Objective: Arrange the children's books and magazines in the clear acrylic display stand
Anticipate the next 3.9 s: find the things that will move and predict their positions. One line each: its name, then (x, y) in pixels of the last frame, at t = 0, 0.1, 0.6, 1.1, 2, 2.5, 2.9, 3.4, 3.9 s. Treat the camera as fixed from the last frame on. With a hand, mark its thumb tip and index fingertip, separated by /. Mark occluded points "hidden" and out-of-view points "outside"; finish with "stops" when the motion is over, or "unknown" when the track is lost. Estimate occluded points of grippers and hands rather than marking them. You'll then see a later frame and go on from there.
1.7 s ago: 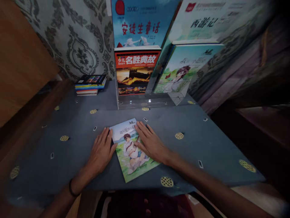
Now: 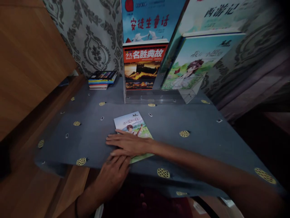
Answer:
paperback book with a boy playing guitar on the cover: (134, 134) (134, 134) (134, 134) (136, 133) (146, 124) (146, 123) (147, 124) (144, 116) (144, 109)
left hand: (129, 166)/(134, 158) (127, 164)/(134, 155) (122, 137)/(119, 126) (123, 121)/(124, 121) (130, 103)/(141, 110) (132, 105)/(136, 107) (130, 104)/(135, 109) (121, 97)/(126, 101) unknown
right hand: (110, 156)/(105, 143) (110, 146)/(106, 135) (132, 125)/(132, 115) (135, 126)/(136, 113) (155, 108)/(144, 115) (158, 106)/(142, 114) (160, 105)/(143, 110) (151, 108)/(143, 110) (154, 113)/(145, 112)

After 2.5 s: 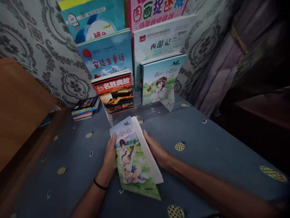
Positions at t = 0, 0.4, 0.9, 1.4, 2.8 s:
paperback book with a boy playing guitar on the cover: (134, 154) (135, 155) (128, 149) (125, 143) (113, 122)
left hand: (117, 133)/(123, 132) (115, 133)/(122, 134) (103, 128)/(111, 130) unknown
right hand: (141, 130)/(130, 140) (143, 129)/(129, 136) (133, 138)/(128, 138) (139, 141)/(132, 139) (124, 120)/(119, 121)

